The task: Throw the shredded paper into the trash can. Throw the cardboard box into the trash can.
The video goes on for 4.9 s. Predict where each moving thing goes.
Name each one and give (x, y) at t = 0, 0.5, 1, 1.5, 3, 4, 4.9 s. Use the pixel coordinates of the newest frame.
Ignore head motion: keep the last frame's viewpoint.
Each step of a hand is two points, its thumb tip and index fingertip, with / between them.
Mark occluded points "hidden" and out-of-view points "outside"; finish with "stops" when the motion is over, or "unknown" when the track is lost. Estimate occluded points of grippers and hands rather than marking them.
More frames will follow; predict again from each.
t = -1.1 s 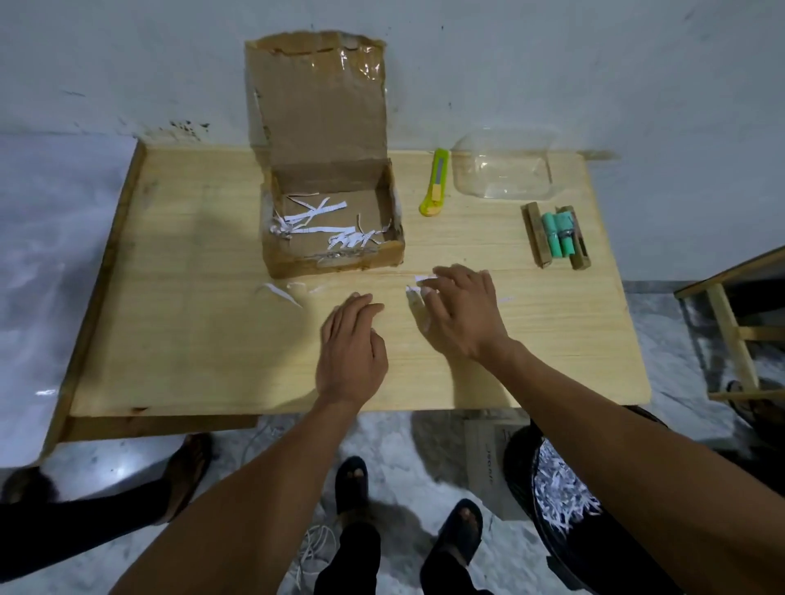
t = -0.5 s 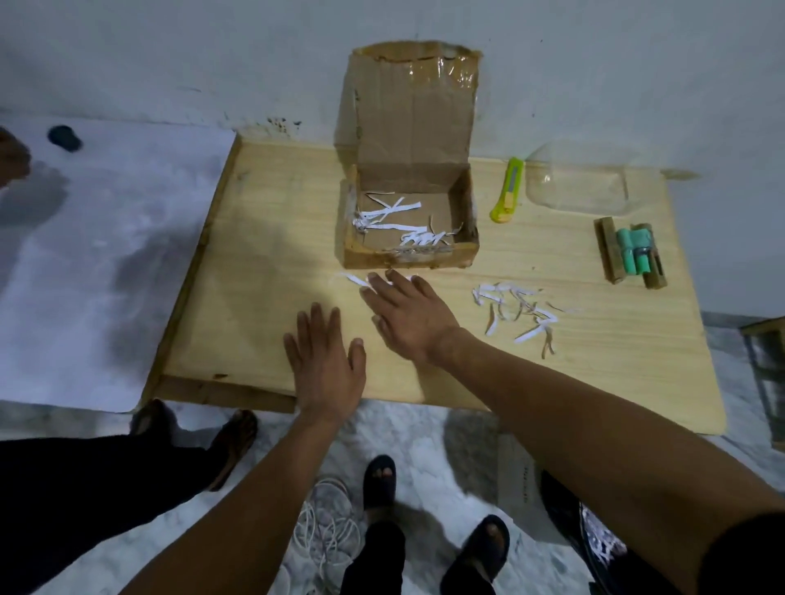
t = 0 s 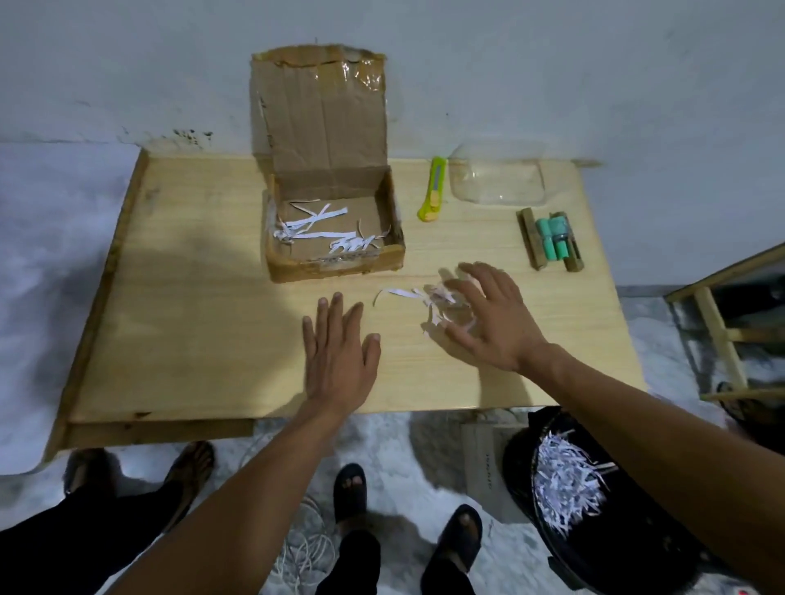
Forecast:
white shredded paper scraps: (439, 305) (422, 296) (424, 302) (631, 419) hidden hidden hidden
left hand: (371, 335)/(356, 306) (364, 331)/(362, 308) (368, 332)/(364, 308) (473, 349)/(476, 327) (478, 367)/(482, 341) (287, 234)/(264, 203) (293, 234)/(287, 200)
right hand: (445, 322)/(450, 280) (406, 318)/(407, 294) (427, 315)/(446, 329) (636, 431)/(635, 438) (604, 420)/(604, 402) (371, 112)/(386, 95) (394, 235)/(388, 220)

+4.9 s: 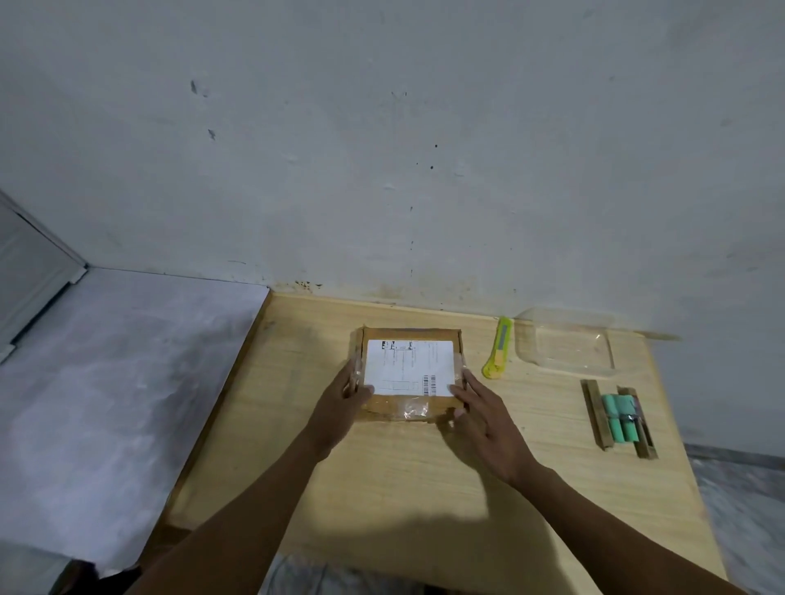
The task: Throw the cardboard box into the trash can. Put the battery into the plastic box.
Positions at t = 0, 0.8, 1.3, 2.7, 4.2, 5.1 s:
brown cardboard box: (410, 372) (460, 407) outside outside outside hidden
green battery pack in cardboard holder: (621, 418) (621, 418) (621, 418) (621, 418) (596, 423) (559, 347)
left hand: (371, 390)/(370, 359) (417, 441)/(399, 380) outside outside (470, 390)/(445, 361) (469, 389)/(445, 359)
right hand: (458, 408)/(454, 385) (491, 452)/(525, 412) outside outside (584, 437)/(598, 422) (554, 360)/(540, 341)

